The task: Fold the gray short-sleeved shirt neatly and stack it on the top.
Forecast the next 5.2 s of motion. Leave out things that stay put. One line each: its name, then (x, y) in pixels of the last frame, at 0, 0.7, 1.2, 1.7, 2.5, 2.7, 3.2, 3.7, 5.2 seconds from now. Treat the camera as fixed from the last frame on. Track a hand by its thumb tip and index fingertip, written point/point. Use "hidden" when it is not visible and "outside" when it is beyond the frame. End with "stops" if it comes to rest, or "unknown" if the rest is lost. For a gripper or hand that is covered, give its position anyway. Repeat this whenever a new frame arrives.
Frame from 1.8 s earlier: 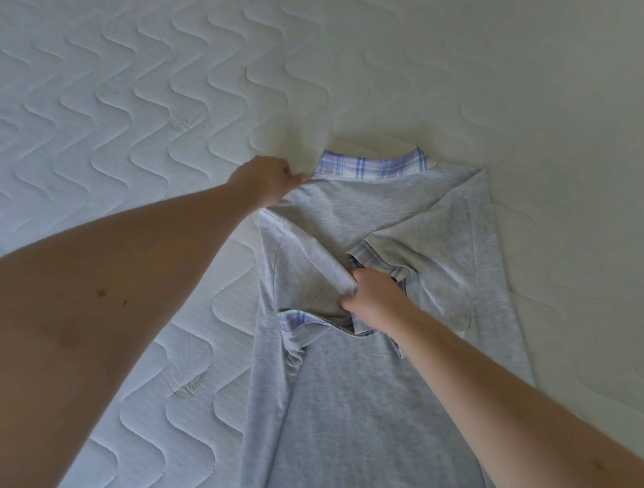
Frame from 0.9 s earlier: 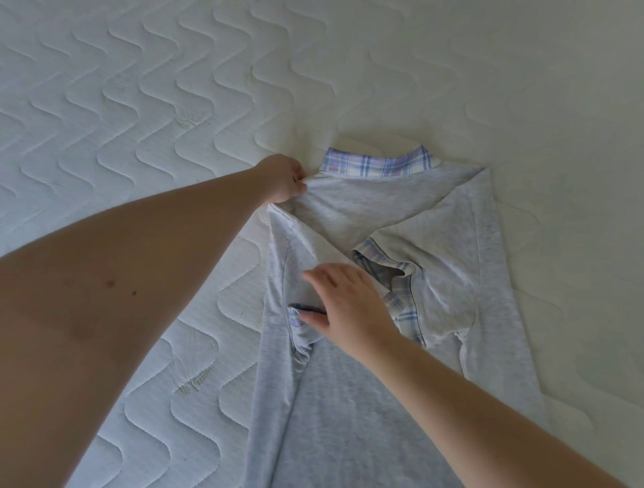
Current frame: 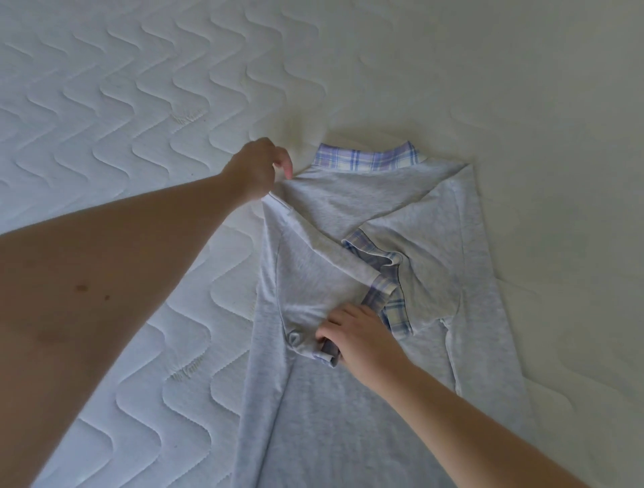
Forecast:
gray short-sleeved shirt with plaid collar: (382, 327) (380, 345) (378, 355) (380, 348) (380, 374) (376, 414) (383, 408) (367, 438) (388, 424)
left hand: (257, 166)/(286, 174) (271, 181)/(270, 184) (285, 196)/(285, 185) (284, 187)/(274, 184) (298, 286)/(291, 275) (274, 347)/(274, 342) (277, 477)/(255, 445) outside outside
right hand: (332, 348)/(320, 342) (342, 322)/(355, 337) (371, 289)/(376, 286) (399, 263)/(393, 265) (417, 308)/(419, 308) (343, 354)/(338, 348) (275, 379)/(276, 374) (252, 454)/(253, 454) outside

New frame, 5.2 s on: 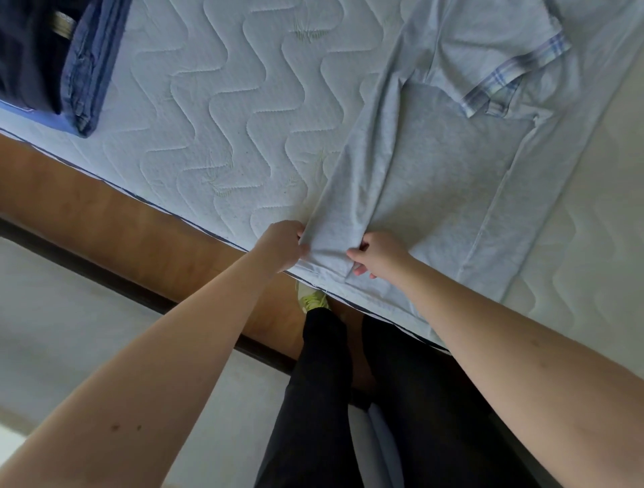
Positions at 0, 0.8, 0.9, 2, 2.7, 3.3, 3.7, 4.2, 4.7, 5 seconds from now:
gray short-sleeved shirt with plaid collar: (453, 151) (440, 157) (436, 161) (431, 170) (438, 172) (432, 161) (433, 160) (429, 159) (423, 170) (424, 168)
left hand: (305, 241)/(302, 230) (389, 111)/(381, 112) (405, 103)/(397, 80) (460, 88)/(447, 85) outside outside outside (463, 87)/(477, 80) (487, 105)/(493, 92) (483, 94)/(507, 58)
right hand: (348, 250)/(353, 255) (468, 107)/(461, 120) (468, 100)/(462, 113) (523, 90)/(494, 113) (520, 41)/(570, 38) (550, 13)/(561, 16) (559, 13)/(575, 17) (517, 111)/(547, 80) (481, 148)/(510, 107) (502, 141)/(532, 104)

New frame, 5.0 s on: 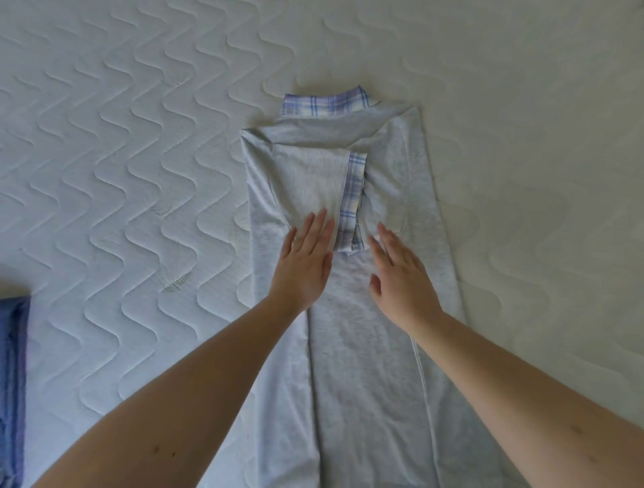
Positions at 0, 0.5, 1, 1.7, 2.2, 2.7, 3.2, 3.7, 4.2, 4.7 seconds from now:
gray short-sleeved shirt with plaid collar: (350, 287) (353, 277) (353, 277) (362, 283) (363, 289) (358, 281) (353, 266) (352, 317) (349, 305) (349, 287)
left hand: (329, 252)/(328, 219) (327, 318)/(333, 283) (345, 469)/(332, 419) (277, 474)/(261, 466) outside outside outside outside outside (259, 313)/(280, 312)
right hand: (373, 273)/(373, 234) (383, 320)/(387, 289) (404, 471)/(400, 427) (463, 456)/(473, 444) outside/(496, 471) outside outside outside outside (468, 303)/(433, 313)

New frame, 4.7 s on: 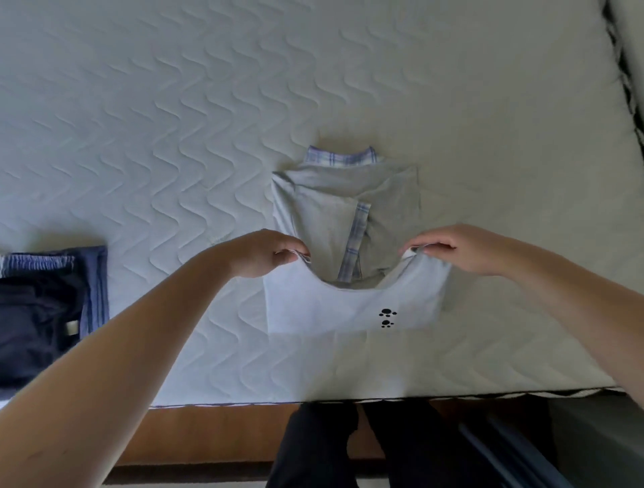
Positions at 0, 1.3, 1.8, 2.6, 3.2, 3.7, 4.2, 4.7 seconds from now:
gray short-sleeved shirt with plaid collar: (350, 252) (349, 232) (348, 232) (338, 73) (348, 200) stops
left hand: (295, 253)/(307, 255) (295, 147)/(296, 152) (303, 173)/(298, 164) (249, 70)/(265, 57) (291, 270)/(307, 254) (302, 266)/(304, 266) (311, 229)/(313, 230) (333, 243)/(333, 251)
right hand: (423, 250)/(402, 254) (380, 164)/(389, 156) (385, 168)/(390, 155) (427, 59)/(415, 55) (413, 267)/(400, 249) (405, 261)/(403, 244) (380, 245)/(391, 240) (377, 240)/(377, 238)

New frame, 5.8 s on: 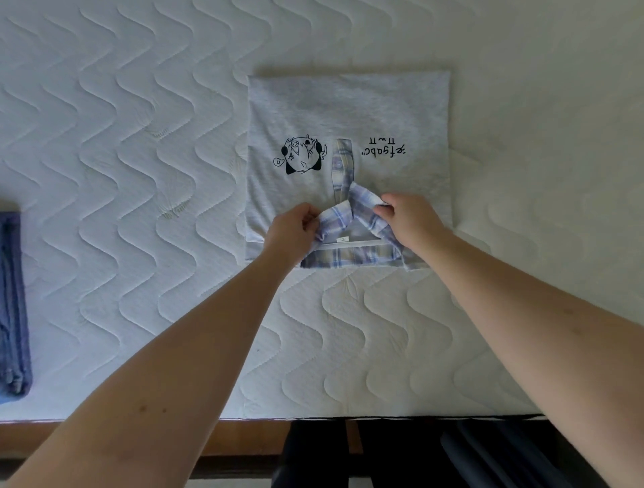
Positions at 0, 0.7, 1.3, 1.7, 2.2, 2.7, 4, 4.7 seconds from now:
gray short-sleeved shirt with plaid collar: (348, 169) (349, 167) (350, 169) (350, 169) (350, 169) (349, 171) (366, 463) hidden
left hand: (315, 222)/(318, 220) (327, 205)/(325, 176) (321, 204)/(328, 178) (318, 264)/(310, 224) (287, 245)/(278, 215) (270, 224)/(257, 225) unknown
right hand: (378, 208)/(385, 217) (370, 200)/(362, 164) (357, 203)/(343, 170) (373, 228)/(379, 190) (404, 239)/(421, 206) (422, 220)/(429, 228) unknown

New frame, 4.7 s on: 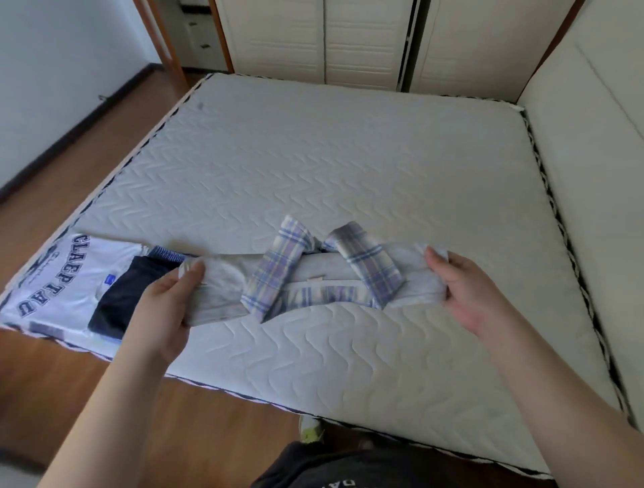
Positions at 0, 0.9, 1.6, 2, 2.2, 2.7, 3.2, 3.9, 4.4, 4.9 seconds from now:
gray short-sleeved shirt with plaid collar: (317, 277) (49, 360) outside outside outside outside (42, 267) (73, 275) (81, 279) (74, 278)
left hand: (202, 265)/(217, 269) outside outside outside outside outside (9, 304)/(15, 304) (65, 316)/(69, 318) (64, 328)/(57, 336) (42, 284)/(30, 278)
right hand: (424, 252)/(410, 254) (149, 273)/(144, 276) (25, 237)/(19, 243) (5, 204)/(3, 210) (4, 196)/(3, 201) outside (86, 225)/(101, 228) (130, 238)/(139, 240) (140, 242)/(141, 233) (55, 268)/(53, 253)

